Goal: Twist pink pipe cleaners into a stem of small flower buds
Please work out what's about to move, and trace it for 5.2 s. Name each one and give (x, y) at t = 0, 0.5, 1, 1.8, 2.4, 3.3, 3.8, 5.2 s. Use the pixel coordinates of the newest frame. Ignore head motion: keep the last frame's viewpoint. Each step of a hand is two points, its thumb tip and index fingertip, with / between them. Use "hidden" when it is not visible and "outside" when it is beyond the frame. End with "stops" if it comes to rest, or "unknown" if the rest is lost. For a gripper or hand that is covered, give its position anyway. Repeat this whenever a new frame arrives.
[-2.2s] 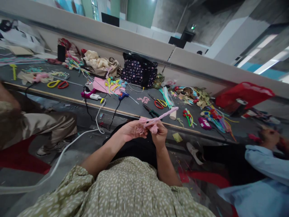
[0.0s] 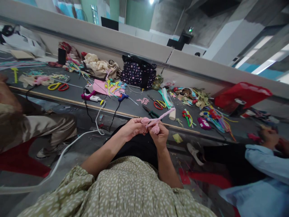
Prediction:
pink pipe cleaner flower bud stem: (154, 122) (154, 121) (154, 121) (156, 122) (156, 122) (155, 122) (155, 122) (150, 114)
left hand: (146, 128)/(148, 126) (146, 126)/(144, 125) (147, 124)/(144, 124) (148, 125)/(145, 126) (148, 124)/(146, 124) (145, 123)/(146, 127) (147, 125)/(145, 125) (143, 119)/(143, 119)
right hand: (148, 127)/(148, 127) (148, 126)/(148, 126) (148, 125)/(148, 124) (148, 126)/(149, 124) (149, 125)/(150, 124) (148, 124)/(148, 124) (148, 124)/(149, 124) (155, 125)/(155, 122)

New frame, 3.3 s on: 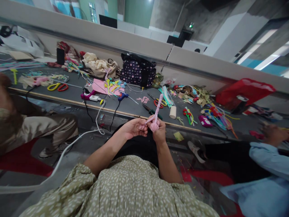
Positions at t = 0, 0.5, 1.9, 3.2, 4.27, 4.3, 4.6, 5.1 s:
pink pipe cleaner flower bud stem: (155, 121) (155, 121) (150, 113) (149, 117) (145, 118) stops
left hand: (145, 122)/(146, 126) (147, 124)/(145, 124) (143, 118)/(143, 118) (150, 123)/(146, 121) (145, 118)/(145, 118) (145, 118)/(145, 118) (145, 117)/(145, 118) (144, 115)/(143, 117)
right hand: (148, 123)/(148, 123) (148, 123)/(149, 123) (155, 124)/(155, 121) (151, 120)/(149, 121) (149, 123)/(149, 122) stops

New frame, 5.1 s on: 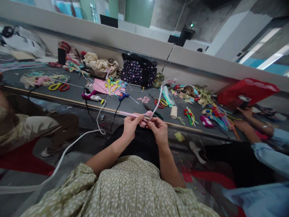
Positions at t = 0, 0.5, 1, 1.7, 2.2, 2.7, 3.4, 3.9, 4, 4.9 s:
left hand: (144, 115)/(144, 117) (143, 114)/(142, 116) (143, 114)/(143, 116) (143, 114)/(142, 115) (126, 104)/(122, 100) (150, 123)/(150, 124) (149, 121)/(149, 123) (150, 122)/(145, 124) (150, 123)/(145, 124) (150, 122)/(142, 123)
right hand: (149, 122)/(149, 121) (148, 121)/(148, 122) (148, 122)/(148, 122) (149, 122)/(149, 122) (153, 120)/(154, 119) (151, 122)/(150, 121) (152, 123)/(152, 115) (152, 123)/(151, 119) (151, 123)/(151, 120) (150, 122)/(150, 122)

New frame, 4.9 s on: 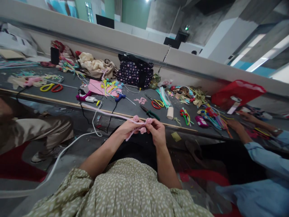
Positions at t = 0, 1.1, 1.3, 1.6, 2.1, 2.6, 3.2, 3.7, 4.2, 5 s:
pink pipe cleaner flower bud stem: (142, 124) (142, 126) (141, 122) (139, 120) (140, 120) (141, 121) (140, 120) (141, 120) (141, 121) (139, 117)
left hand: (146, 124)/(139, 125) (145, 124)/(143, 127) (143, 119)/(141, 124) (142, 116)/(142, 119) (142, 117)/(142, 117) (143, 118)/(142, 117) (142, 118)/(140, 118) (141, 118)/(140, 116) (142, 119)/(141, 119) (142, 114)/(140, 116)
right hand: (146, 124)/(147, 124) (145, 124)/(147, 126) (146, 122)/(147, 119) (144, 124)/(147, 120) (142, 123)/(142, 118) (143, 122)/(141, 118) (143, 121)/(142, 120) (142, 120)/(144, 117) (142, 121)/(141, 122) (137, 122)/(136, 119)

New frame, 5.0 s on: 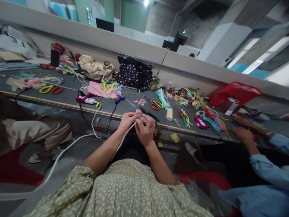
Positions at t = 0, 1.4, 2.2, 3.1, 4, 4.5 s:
pink pipe cleaner flower bud stem: (139, 119) (143, 123) (143, 123) (144, 122) (143, 123) (142, 124)
left hand: (142, 115)/(139, 118) (142, 120)/(142, 121) (143, 122)/(141, 123) (142, 121)/(142, 119) (145, 122)/(142, 124) (143, 124)/(143, 124)
right hand: (137, 123)/(136, 121) (149, 119)/(148, 122) (150, 121)/(149, 122) (148, 121)/(149, 122) (148, 123)/(148, 124) (147, 124)/(147, 125)

